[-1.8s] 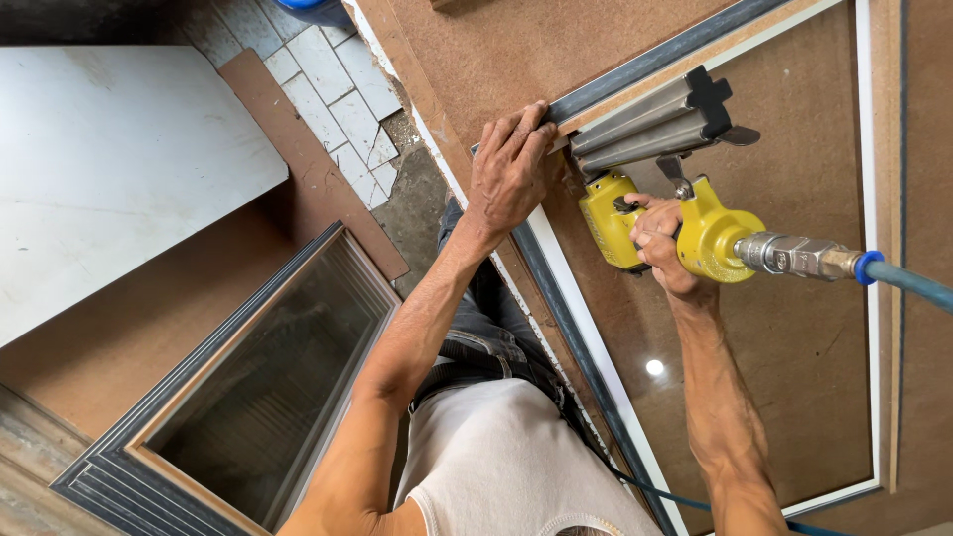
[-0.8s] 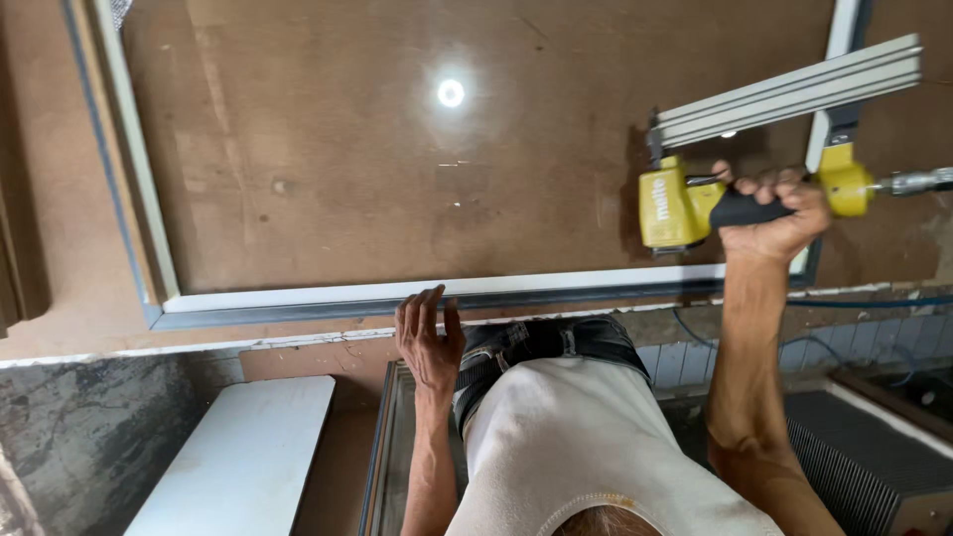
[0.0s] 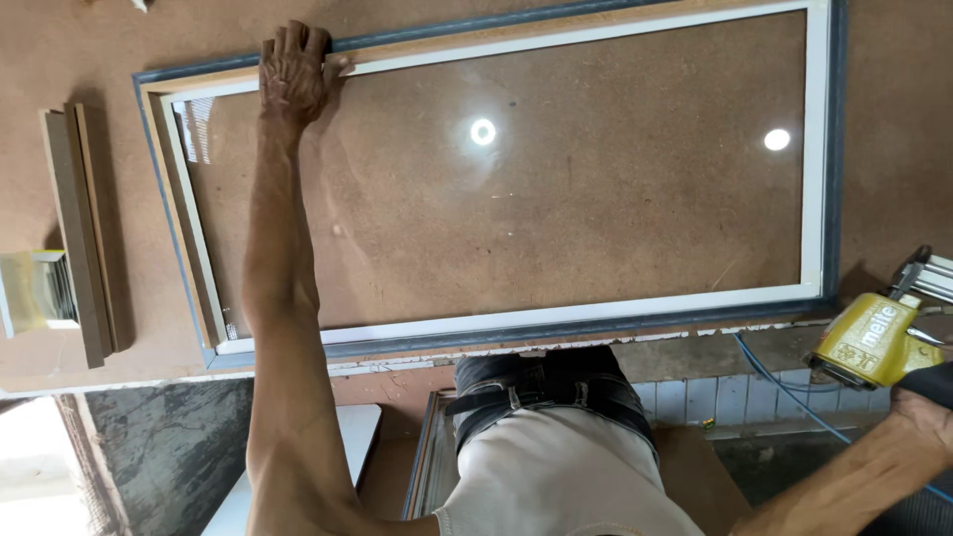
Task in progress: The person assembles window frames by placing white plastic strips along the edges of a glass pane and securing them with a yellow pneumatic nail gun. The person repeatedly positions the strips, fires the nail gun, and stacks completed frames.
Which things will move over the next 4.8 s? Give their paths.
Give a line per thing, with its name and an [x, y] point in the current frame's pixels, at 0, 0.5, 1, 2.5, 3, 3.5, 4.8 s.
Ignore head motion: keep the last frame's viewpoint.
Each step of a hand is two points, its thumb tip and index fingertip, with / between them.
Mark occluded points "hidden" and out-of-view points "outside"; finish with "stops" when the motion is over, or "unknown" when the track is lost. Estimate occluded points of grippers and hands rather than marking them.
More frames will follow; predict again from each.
yellow pneumatic nail gun: [822, 251] [867, 275] [717, 295] outside outside [899, 402] [824, 192]
gray-edged glass window frame: [499, 179] [441, 248] [489, 300] [560, 310] [590, 263] [592, 226] [597, 139]
left hand: [364, 49]/[331, 30] [263, 221]/[240, 226] [326, 352]/[306, 366] [516, 423]/[531, 410] [727, 404]/[728, 421] [566, 30]/[561, 8] outside

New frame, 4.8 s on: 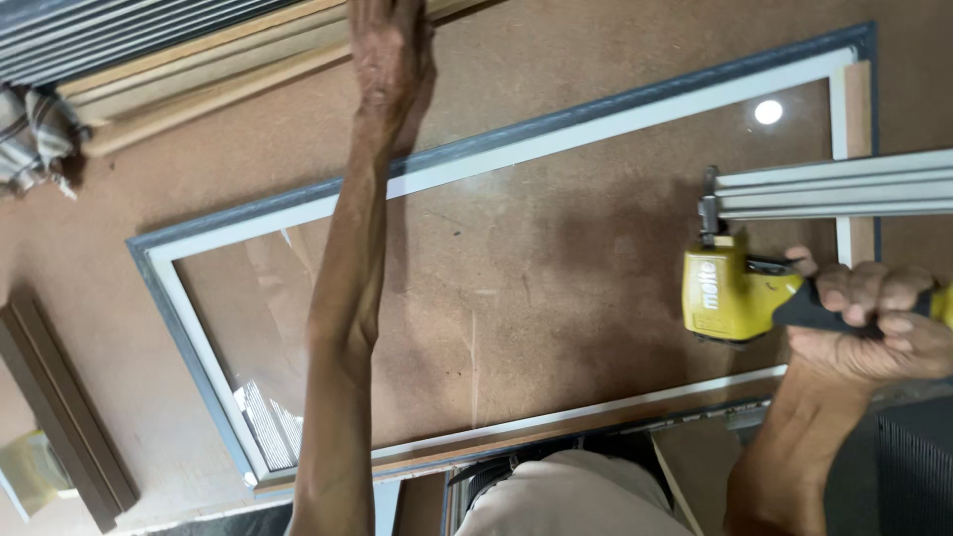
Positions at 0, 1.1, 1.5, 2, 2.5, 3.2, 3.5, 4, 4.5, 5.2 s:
yellow pneumatic nail gun: [789, 275] [858, 353] [849, 354] [892, 210] [861, 170] [825, 190] [707, 210] [694, 208] [602, 231] [517, 254]
long wooden strip: [365, 48] [484, 167] [499, 160] [499, 159] [484, 170] [464, 176] [465, 174] [449, 180] [449, 173] [446, 180]
left hand: [421, 6]/outside [524, 143]/[533, 129] [513, 149]/[524, 135] [648, 107]/[658, 91] [636, 116]/[656, 103] [636, 125]/[662, 103] [554, 143]/[571, 128] [553, 158]/[566, 133] [484, 159]/[488, 148] [426, 188]/[435, 176]
right hand: [897, 320]/[880, 327] [914, 406]/[903, 404] [910, 400]/[896, 403] [908, 231]/[919, 242] [852, 178]/[879, 166] [817, 198]/[831, 207] [692, 231]/[708, 214] [692, 223]/[699, 225] [593, 246]/[603, 241] [518, 268]/[532, 242]

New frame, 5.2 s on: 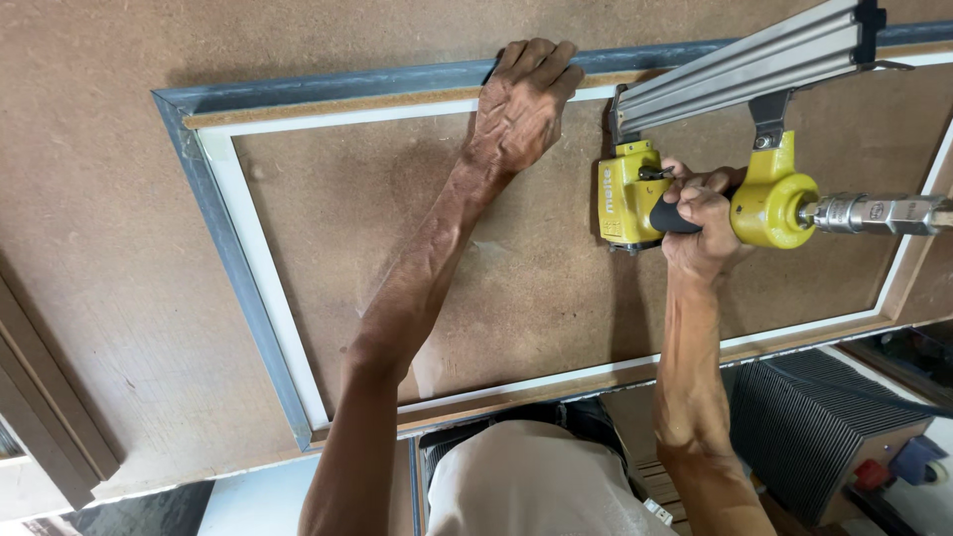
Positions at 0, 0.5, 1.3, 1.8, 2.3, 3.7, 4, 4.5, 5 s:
yellow pneumatic nail gun: [700, 182] [596, 193] [506, 205] [561, 170] [528, 101] [380, 59] [389, 58] [394, 201] [396, 199]
long wooden strip: [596, 82] [621, 101] [524, 92] [482, 218] stops
short wooden strip: hidden outside outside outside [3, 367] [285, 278] [293, 274] [286, 280] [287, 279]
left hand: [554, 88]/[570, 74] [448, 82]/[464, 71] [371, 106]/[384, 89] [188, 183]/[156, 170] [49, 334]/[22, 332] [305, 257]/[290, 251] [311, 255]/[297, 248] [315, 269]/[296, 255] [319, 271]/[301, 261]
right hand: [696, 197]/[727, 170] [583, 213]/[597, 201] [494, 234]/[524, 199] [558, 180]/[577, 156] [525, 109]/[541, 76] [394, 98]/[390, 91] [395, 95]/[389, 88] [410, 247]/[419, 248] [412, 244]/[409, 242]

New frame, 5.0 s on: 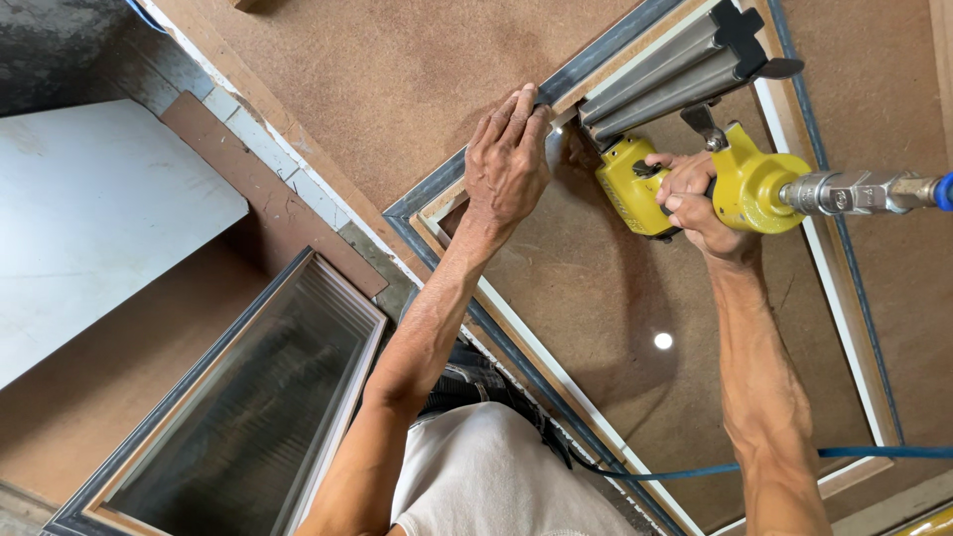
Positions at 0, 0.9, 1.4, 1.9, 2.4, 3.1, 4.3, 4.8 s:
yellow pneumatic nail gun: [688, 167] [597, 222] [606, 230] [680, 410] outside [775, 529] stops
gray-edged glass window frame: [663, 283] [663, 283] [659, 292] [695, 340] [674, 334] [647, 337] [607, 531] [327, 438]
long wooden strip: [823, 238] [823, 238] [823, 238] [881, 358] [826, 299] [784, 257] hidden hidden
short wooden strip: [566, 107] [535, 118] [540, 123] [567, 100] [668, 228] [603, 200] hidden hidden
left hand: [538, 128]/[541, 107] [457, 193]/[455, 174] [451, 195]/[453, 174] [434, 175]/[427, 155] [773, 240]/[792, 217] [794, 283]/[775, 225] [524, 449]/[506, 443] [541, 449]/[513, 448]
right hand: [678, 202]/[689, 199] [571, 269]/[580, 268] [584, 279]/[593, 274] [688, 446]/[692, 448] outside [543, 448]/[539, 432] outside [221, 485]/[237, 489]

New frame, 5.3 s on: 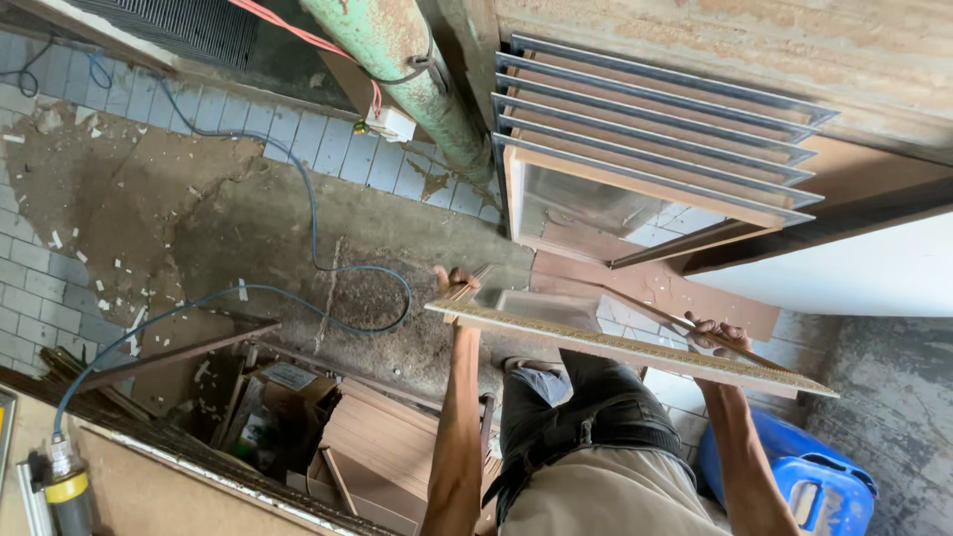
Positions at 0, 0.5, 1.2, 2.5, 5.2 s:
gray-edged glass window frame: [610, 328] [647, 264] [641, 220] hidden hidden
left hand: [424, 264]/[456, 259] [478, 171]/[503, 194] [491, 155]/[487, 147] outside outside
right hand: [735, 321]/[727, 309] [744, 243]/[725, 241] [758, 219]/[729, 235] outside unknown

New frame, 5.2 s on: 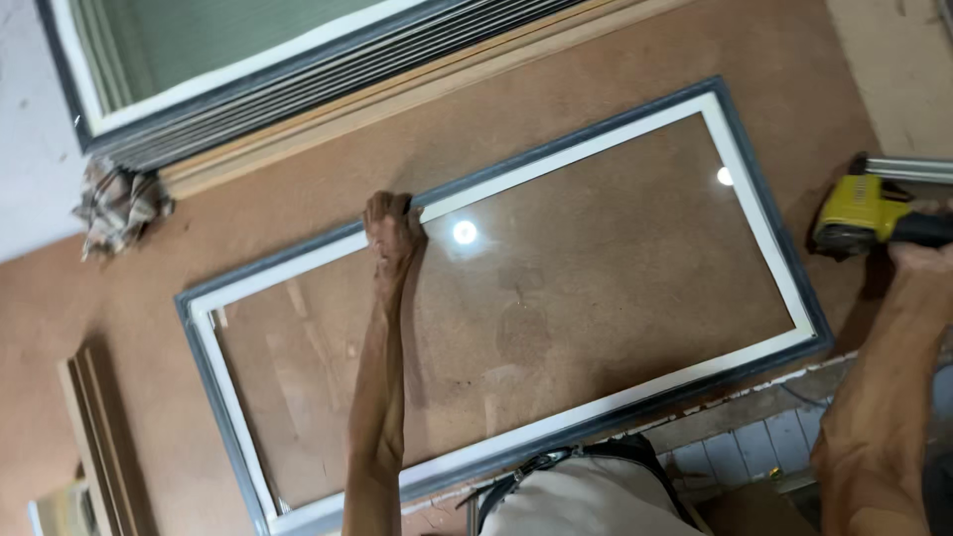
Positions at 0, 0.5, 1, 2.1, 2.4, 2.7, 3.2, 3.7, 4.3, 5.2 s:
yellow pneumatic nail gun: hidden [906, 218] [904, 228] [907, 225] [868, 200] [750, 162] [728, 159] [657, 190] [584, 201] [411, 272]
long wooden strip: [432, 97] [425, 98] [434, 137] [453, 207] [460, 206] [450, 215] [443, 228] [456, 219] [442, 223] [462, 202]
left hand: [419, 204]/[411, 193] [412, 107]/[405, 88] [416, 147]/[410, 133] [479, 197]/[476, 189] [542, 169]/[543, 160] [546, 173]/[547, 164] [552, 172]/[554, 165] [549, 171]/[553, 165] [511, 183]/[516, 176] [389, 226]/[396, 223]

